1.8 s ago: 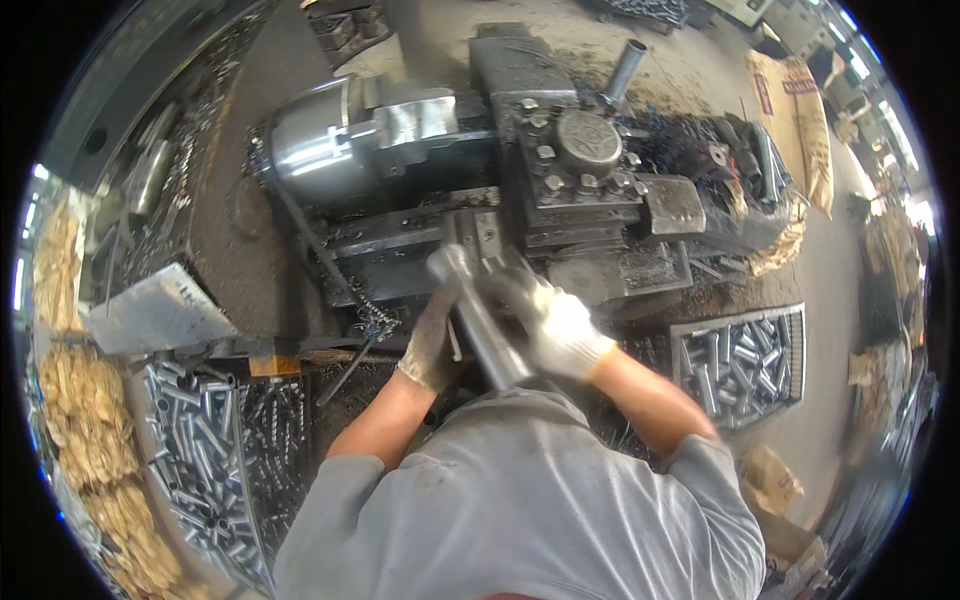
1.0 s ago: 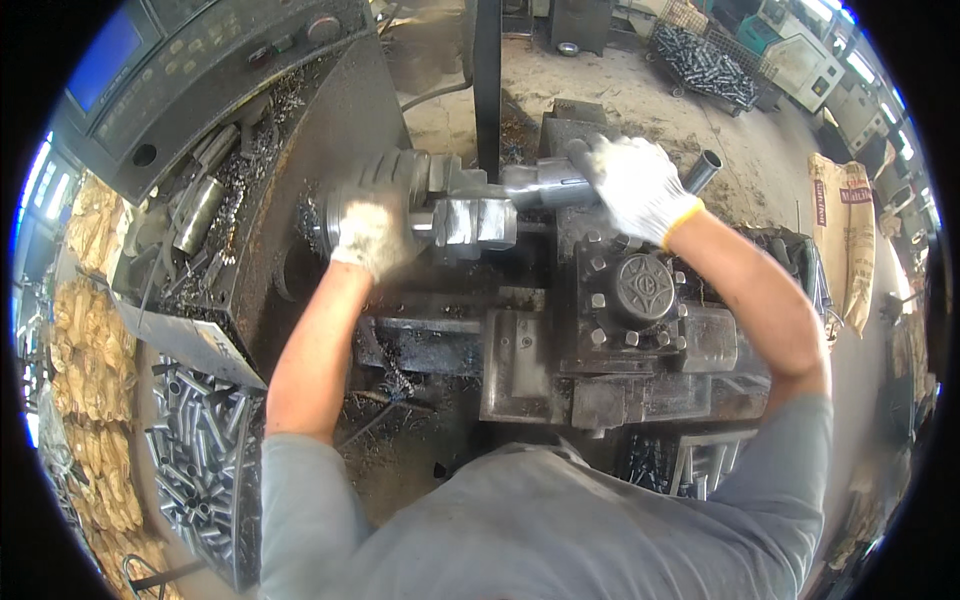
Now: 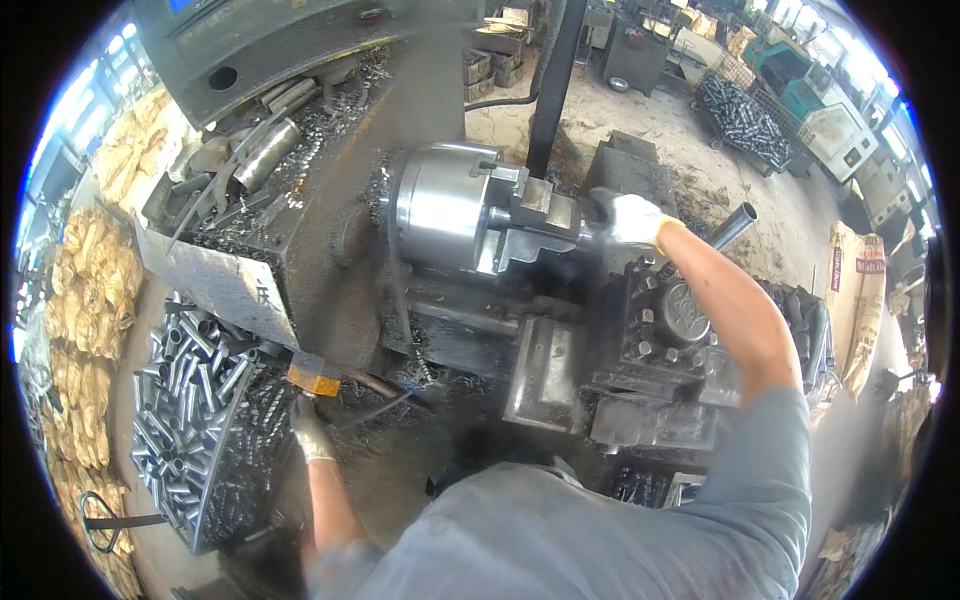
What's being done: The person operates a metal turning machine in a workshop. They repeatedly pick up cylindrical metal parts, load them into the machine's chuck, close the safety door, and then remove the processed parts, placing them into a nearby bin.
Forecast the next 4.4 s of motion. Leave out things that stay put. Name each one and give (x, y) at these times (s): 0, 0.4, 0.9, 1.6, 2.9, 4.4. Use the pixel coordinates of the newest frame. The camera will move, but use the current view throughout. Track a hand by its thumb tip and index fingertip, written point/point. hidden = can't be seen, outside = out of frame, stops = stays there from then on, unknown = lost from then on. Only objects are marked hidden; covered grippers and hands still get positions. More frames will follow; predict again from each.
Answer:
left hand: (300, 392)/(312, 393) (332, 255)/(315, 222) (459, 150)/(430, 122) outside (281, 568)/(290, 569) outside
right hand: (595, 236)/(595, 193) (694, 380)/(695, 347) (600, 444)/(594, 416) (388, 545)/(379, 538) (191, 456)/(194, 450) (231, 586)/(229, 580)

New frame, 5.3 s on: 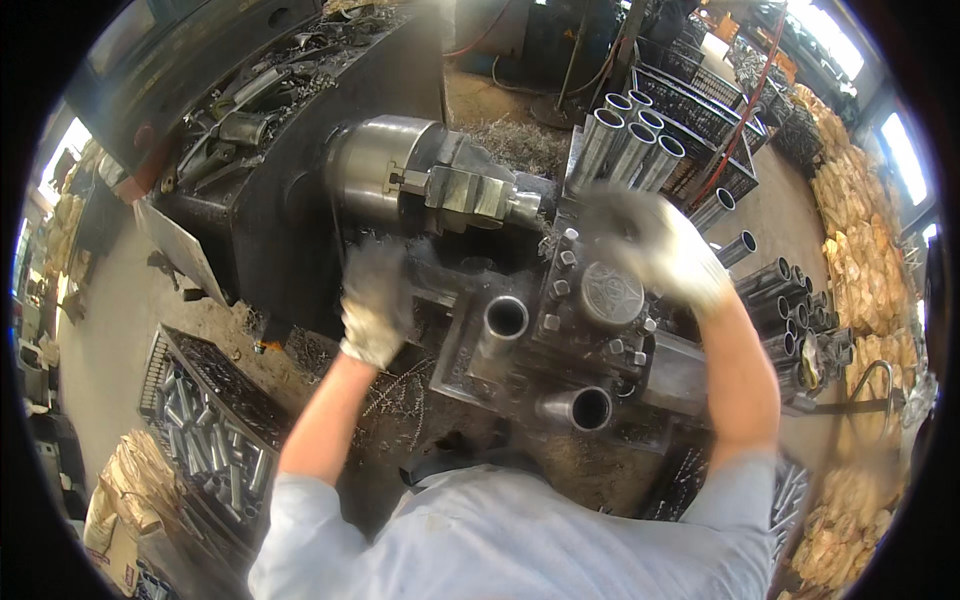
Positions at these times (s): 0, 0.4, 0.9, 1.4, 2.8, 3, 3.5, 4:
flared steel tube: (573, 408) (573, 408) (573, 408) (573, 408) (474, 397) (384, 392) (406, 338) (565, 188)
flared steel tube: (523, 204) (523, 204) (529, 200) (567, 181) (573, 408) stops
split metal clamping sleeve: hidden hidden hidden (585, 186) hidden (465, 370) (415, 344) (576, 188)
left hand: (413, 282)/(411, 239) (411, 192)/(421, 120) (411, 169)/(406, 118) (428, 161)/(415, 112) (487, 405)/(478, 357) (354, 345)/(400, 350) (356, 311)/(417, 305) (422, 324)/(423, 303)
right hand: (589, 263)/(588, 215) (612, 158)/(610, 162) (541, 236)/(547, 226) (610, 216)/(622, 176) (559, 415)/(580, 390) (526, 435)/(539, 415) (415, 370)/(446, 353) (597, 210)/(592, 174)

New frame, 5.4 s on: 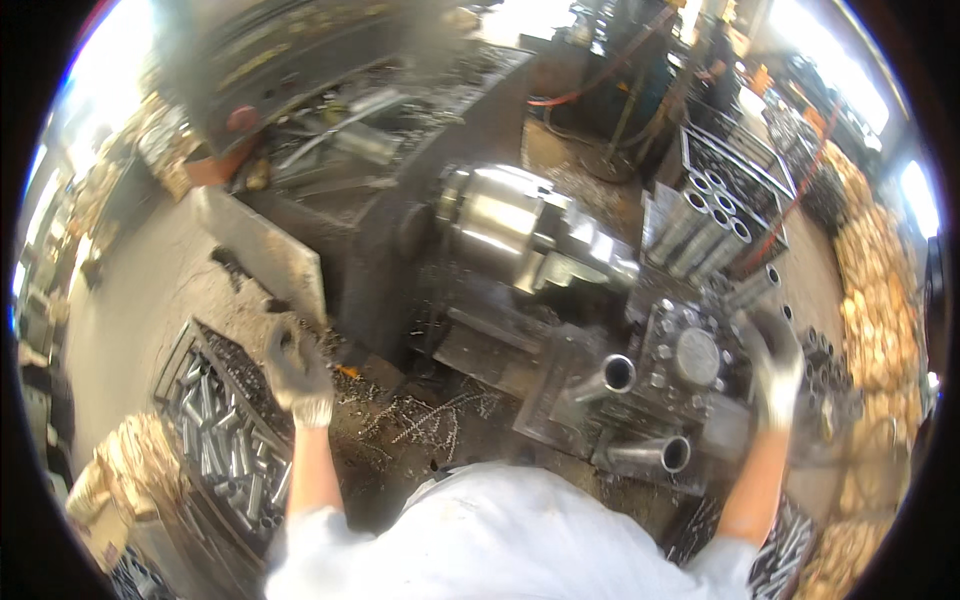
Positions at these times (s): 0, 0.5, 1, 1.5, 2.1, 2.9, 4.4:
flared steel tube: (651, 453) (651, 453) (643, 458) outside outside stops
left hand: (306, 329)/(284, 326) (339, 149)/(319, 108) (441, 536)/(430, 524) outside outside unknown
right hand: (747, 331)/(751, 312) (697, 487)/(705, 471) (623, 454)/(625, 448) outside outside unknown

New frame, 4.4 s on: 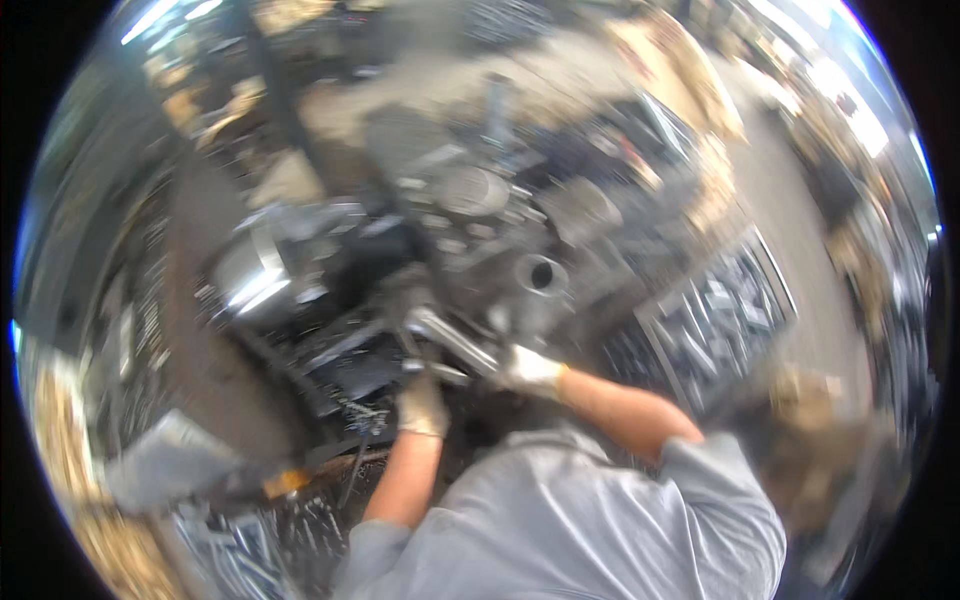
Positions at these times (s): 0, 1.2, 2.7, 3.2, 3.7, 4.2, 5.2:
flared steel tube: (533, 289) (398, 394) (368, 203) (366, 205) (366, 205) hidden hidden
left hand: (434, 375)/(428, 357) (374, 365)/(393, 362) (296, 504)/(310, 502) (243, 451)/(221, 445) (165, 225)/(126, 207) (540, 568)/(540, 567) (775, 484)/(769, 482)
right hand: (488, 395)/(493, 382) (458, 345)/(457, 320) (380, 220)/(363, 209) (476, 273)/(456, 263) (496, 369)/(476, 356) (456, 488)/(441, 487) outside

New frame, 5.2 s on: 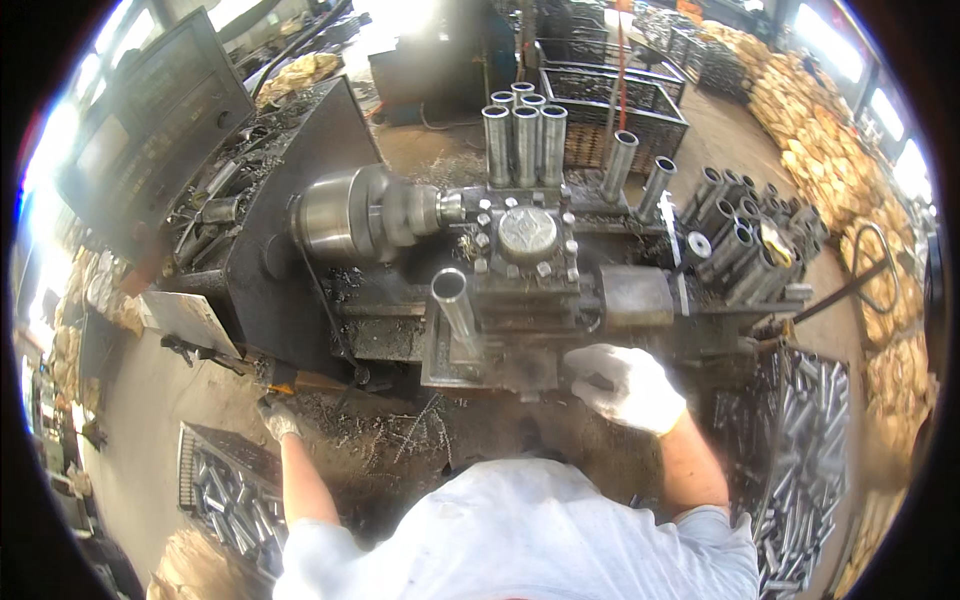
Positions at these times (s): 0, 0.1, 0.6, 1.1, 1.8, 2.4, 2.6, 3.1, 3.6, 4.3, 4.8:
flared steel tube: (458, 312) (458, 312) (458, 312) (458, 312) (458, 312) (458, 312) (458, 312) (458, 312) (432, 298) (395, 310) (467, 209)
flared steel tube: (449, 206) (449, 206) (449, 206) (449, 206) (449, 207) (450, 186) (379, 349) (460, 395) (526, 355) stops
split metal clamping sleeve: hidden hidden hidden hidden hidden (477, 186) (418, 357) (428, 358) (428, 358) (386, 303) hidden
left hand: (267, 392)/(273, 394) (263, 394)/(273, 399) (412, 493)/(406, 492) (413, 502)/(409, 504) (409, 462)/(407, 465) (381, 396)/(379, 382) (408, 361)/(420, 340) (407, 370)/(433, 376) (455, 306)/(432, 279) (352, 306)/(409, 283) (384, 373)/(387, 364)
right hand: (578, 387)/(571, 360) (570, 338)/(558, 310) (472, 265)/(468, 259) (491, 188)/(493, 183) (470, 237)/(465, 215) (510, 226)/(505, 175) (448, 381)/(435, 310) (472, 428)/(477, 400) (508, 425)/(515, 402) (390, 349)/(416, 317) (496, 224)/(492, 203)

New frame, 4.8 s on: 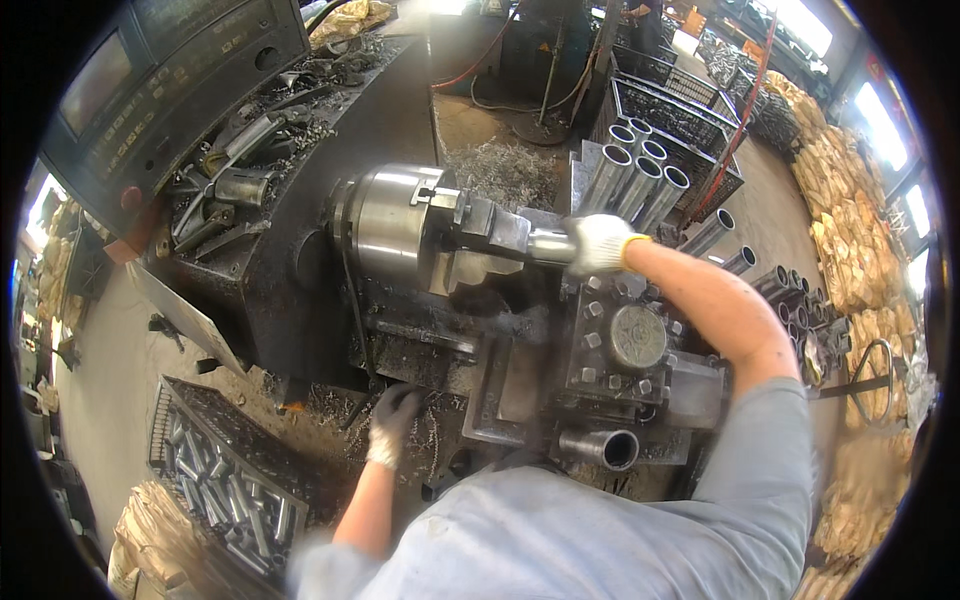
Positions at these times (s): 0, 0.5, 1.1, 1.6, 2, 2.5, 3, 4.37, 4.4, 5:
flared steel tube: (600, 447) (600, 447) (600, 447) (600, 447) (598, 455) outside outside outside stops
left hand: (411, 397)/(414, 384) (268, 414)/(284, 420) (203, 284)/(178, 266) (333, 352)/(326, 327) (455, 536)/(447, 527) outside outside outside outside unknown
right hand: (576, 269)/(573, 240) (553, 273)/(557, 256) (705, 350)/(711, 329) (657, 461)/(666, 435) (588, 447)/(586, 434) outside outside unknown

